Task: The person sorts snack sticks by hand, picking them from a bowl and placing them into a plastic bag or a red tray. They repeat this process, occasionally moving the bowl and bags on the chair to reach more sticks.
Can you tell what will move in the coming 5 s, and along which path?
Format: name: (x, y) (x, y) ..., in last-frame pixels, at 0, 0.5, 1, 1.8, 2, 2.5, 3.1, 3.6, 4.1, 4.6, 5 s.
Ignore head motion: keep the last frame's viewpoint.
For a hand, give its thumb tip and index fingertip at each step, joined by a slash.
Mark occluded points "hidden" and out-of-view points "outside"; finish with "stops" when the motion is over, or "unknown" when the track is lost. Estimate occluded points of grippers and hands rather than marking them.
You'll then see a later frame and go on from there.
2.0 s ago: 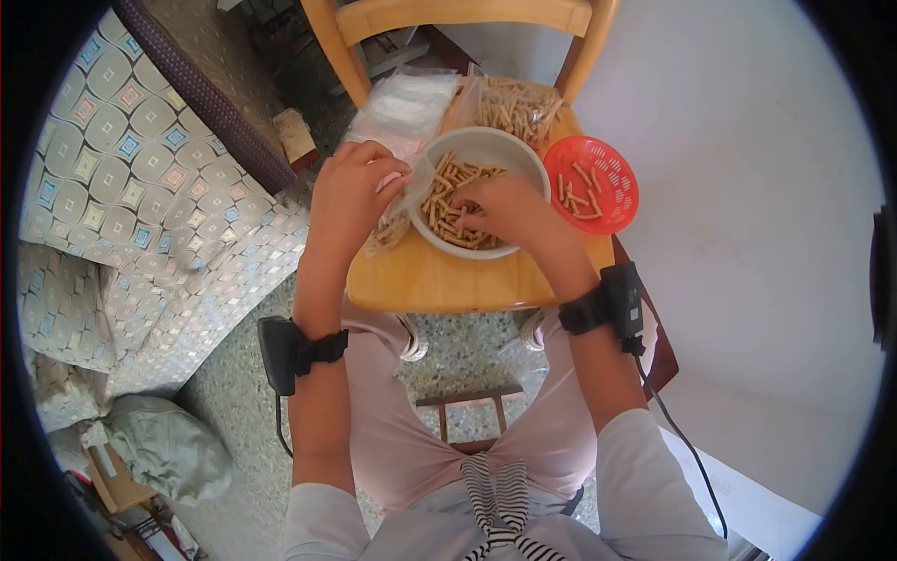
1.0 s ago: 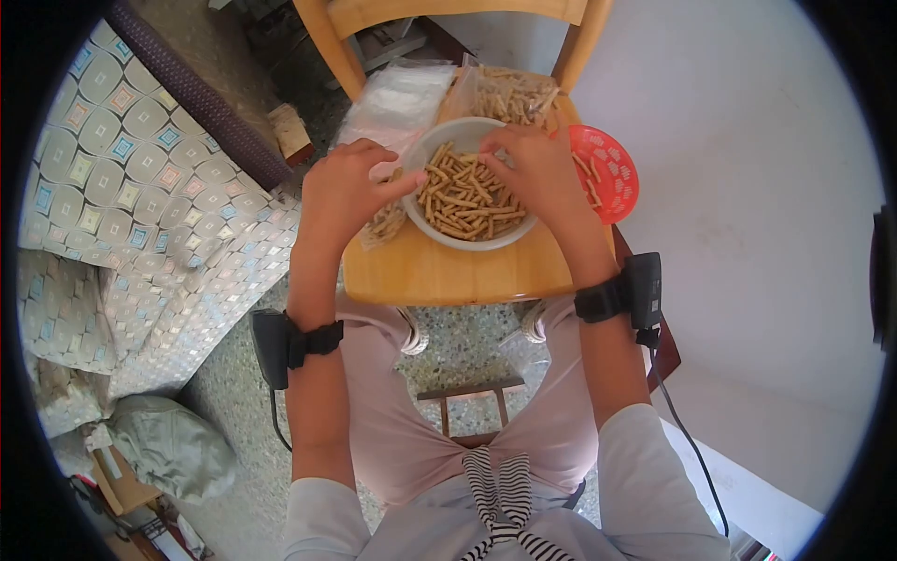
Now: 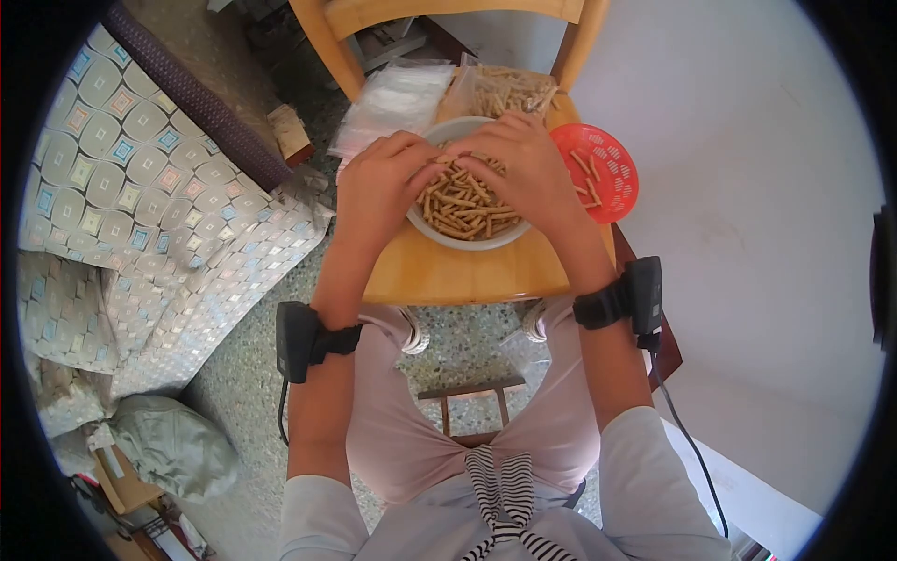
tan snack stick: (446, 158) (466, 162) hidden hidden hidden hidden hidden hidden hidden hidden hidden
tan snack stick: hidden hidden hidden (457, 151) (463, 154) (456, 153) (448, 141) (445, 146) (386, 153) (394, 152) hidden
left hand: (440, 171)/(435, 158) (463, 171)/(454, 156) (365, 161)/(354, 155) (443, 169)/(438, 147) (462, 173)/(453, 154) (452, 159)/(443, 156) (441, 155)/(437, 139) (439, 162)/(436, 146) (367, 151)/(368, 140) (386, 170)/(381, 156) (419, 174)/(423, 138)
right hand: (461, 165)/(457, 154) (457, 171)/(460, 158) (473, 180)/(472, 156) (479, 155)/(471, 144) (462, 154)/(460, 139) (455, 165)/(460, 151) (458, 146)/(460, 127) (448, 158)/(457, 141) (465, 192)/(462, 170) (455, 203)/(457, 194) (436, 178)/(436, 165)

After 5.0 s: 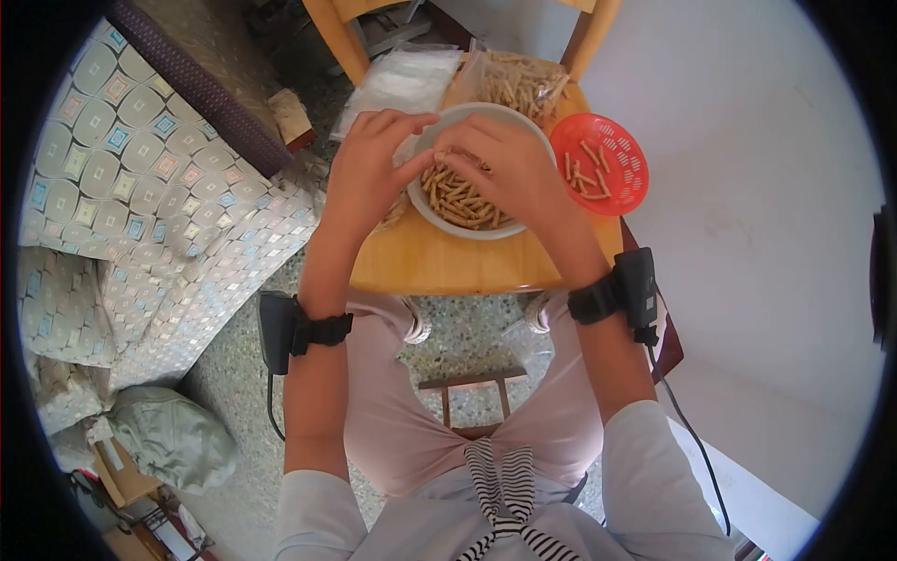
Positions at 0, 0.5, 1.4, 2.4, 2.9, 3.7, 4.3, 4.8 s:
tan snack stick: (436, 153) (447, 130) (429, 127) hidden hidden hidden hidden hidden
tan snack stick: hidden hidden hidden hidden (448, 150) (453, 153) (453, 150) (468, 177)
left hand: (427, 160)/(432, 122) (436, 146)/(434, 127) (409, 142)/(408, 127) (393, 144)/(381, 136) (410, 142)/(405, 120) (437, 162)/(429, 157) (451, 171)/(442, 160) (452, 195)/(447, 184)
right hand: (445, 164)/(446, 150) (460, 141)/(463, 128) (450, 155)/(454, 133) (472, 169)/(479, 165) (460, 158)/(466, 150) (466, 160)/(466, 153) (468, 153)/(462, 142) (484, 182)/(481, 168)

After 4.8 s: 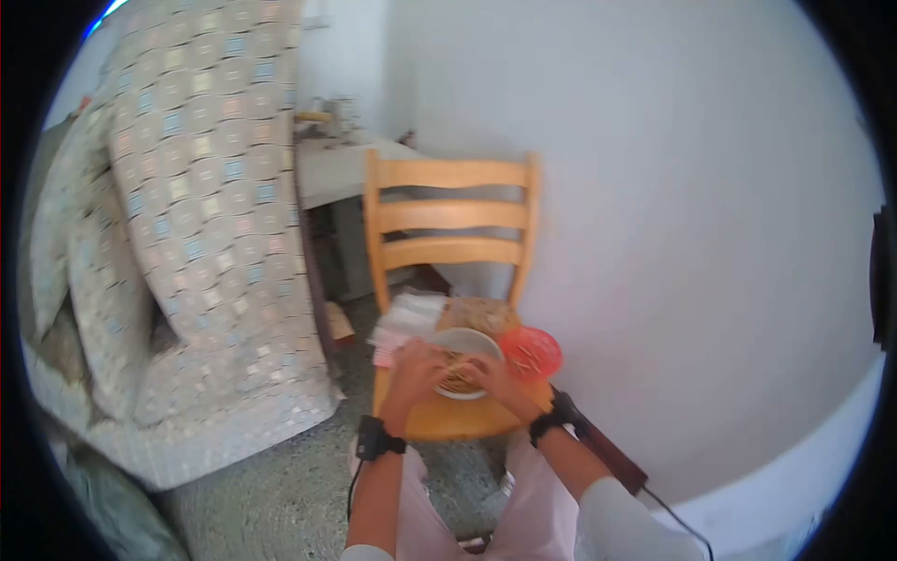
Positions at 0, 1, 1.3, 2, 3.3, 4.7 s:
tan snack stick: (454, 366) (461, 391) (454, 384) (466, 352) hidden hidden
left hand: (446, 375)/(443, 370) (445, 391)/(440, 387) (447, 389)/(444, 383) (456, 361)/(453, 354) (415, 344)/(412, 339) (452, 356)/(451, 346)
right hand: (463, 368)/(461, 362) (473, 394)/(472, 373) (463, 386)/(458, 376) (470, 356)/(468, 350) (463, 388)/(460, 384) (453, 357)/(452, 348)

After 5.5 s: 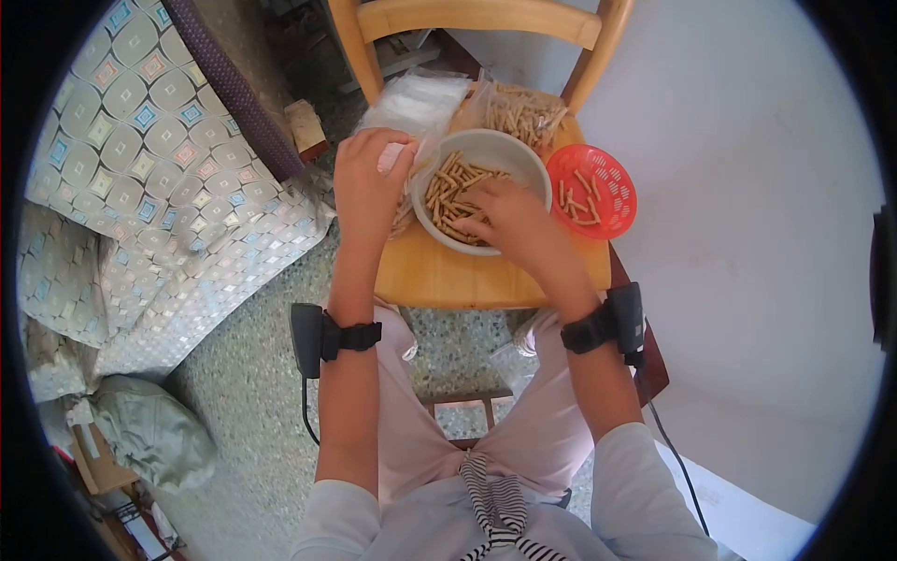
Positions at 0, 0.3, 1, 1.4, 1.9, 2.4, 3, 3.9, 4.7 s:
left hand: (413, 150)/(404, 144) (426, 149)/(419, 141) (411, 163)/(409, 157) (391, 148)/(388, 139) (454, 165)/(449, 148) (455, 165)/(452, 153) (460, 174)/(455, 164) (379, 164)/(373, 154) (451, 218)/(456, 190)
right hand: (463, 222)/(463, 200) (457, 233)/(458, 211) (478, 204)/(472, 197) (472, 173)/(481, 162) (472, 171)/(473, 158) (474, 168)/(483, 159) (484, 174)/(490, 164) (449, 228)/(440, 193) (484, 222)/(490, 213)

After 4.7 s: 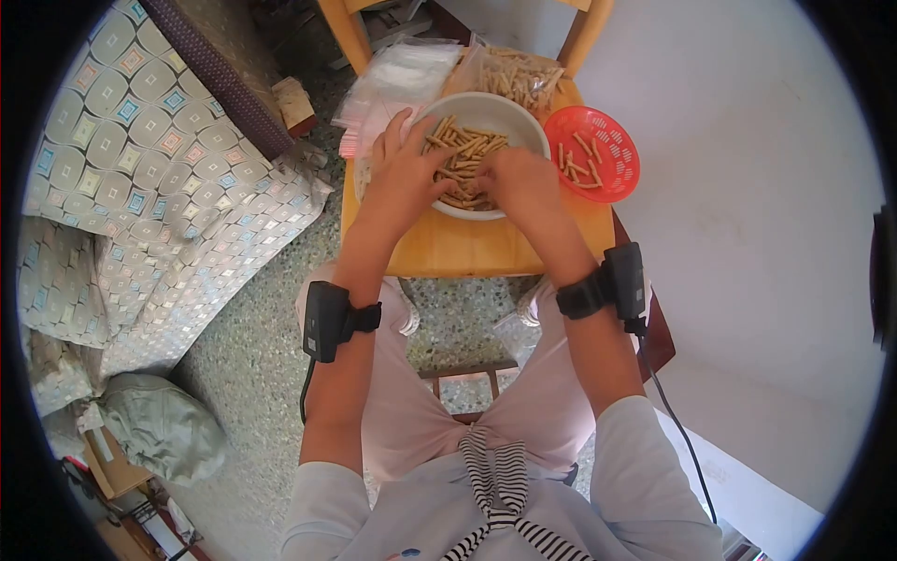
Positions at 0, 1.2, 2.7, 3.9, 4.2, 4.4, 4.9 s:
small clear zip bag partly filled with snack sticks: (363, 180) hidden (389, 184) stops
tan snack stick: hidden hidden hidden hidden hidden (469, 169) (448, 144)
left hand: (446, 185)/(450, 156) (428, 137)/(433, 118) (382, 113)/(383, 105) (361, 129)/(367, 93) (372, 122)/(378, 94) (418, 136)/(421, 108) (446, 154)/(447, 139)
right hand: (480, 188)/(487, 179) (471, 133)/(473, 121) (411, 174)/(406, 141) (480, 199)/(468, 167) (477, 198)/(476, 188) (477, 179)/(478, 174) (457, 153)/(456, 139)

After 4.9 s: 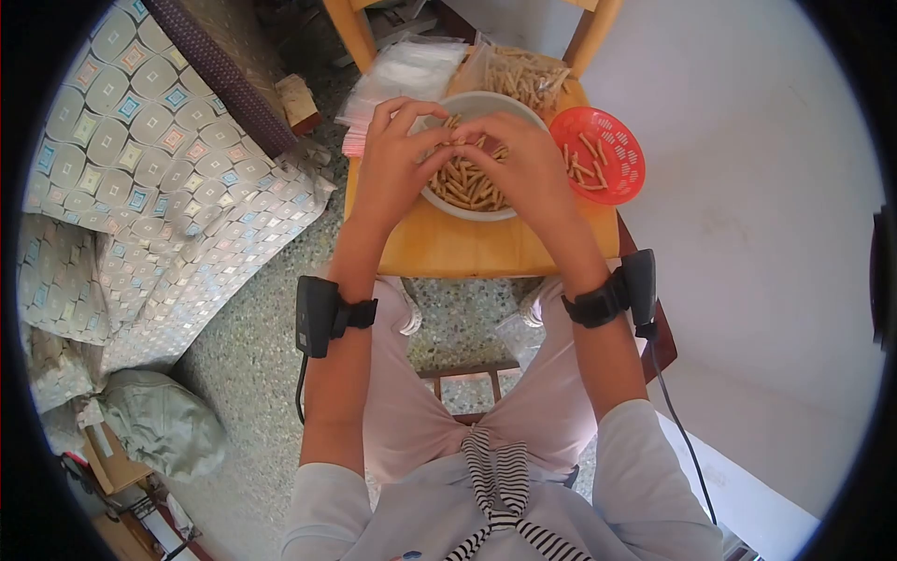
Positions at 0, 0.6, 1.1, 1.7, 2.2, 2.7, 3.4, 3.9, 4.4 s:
tan snack stick: (453, 143) (451, 140) (458, 127) (459, 144) (455, 133) (408, 98) hidden hidden hidden
left hand: (451, 153)/(452, 139) (445, 152)/(446, 140) (448, 145)/(449, 127) (453, 152)/(458, 136) (449, 142)/(456, 130) (387, 114)/(388, 101) (402, 137)/(398, 129) (386, 131)/(380, 128) (402, 152)/(402, 143)
right hand: (462, 152)/(461, 138) (458, 149)/(460, 141) (467, 132)/(473, 121) (466, 155)/(475, 147) (462, 147)/(474, 139) (463, 137)/(469, 116) (430, 173)/(423, 150) (423, 158)/(419, 125) (423, 159)/(421, 124)

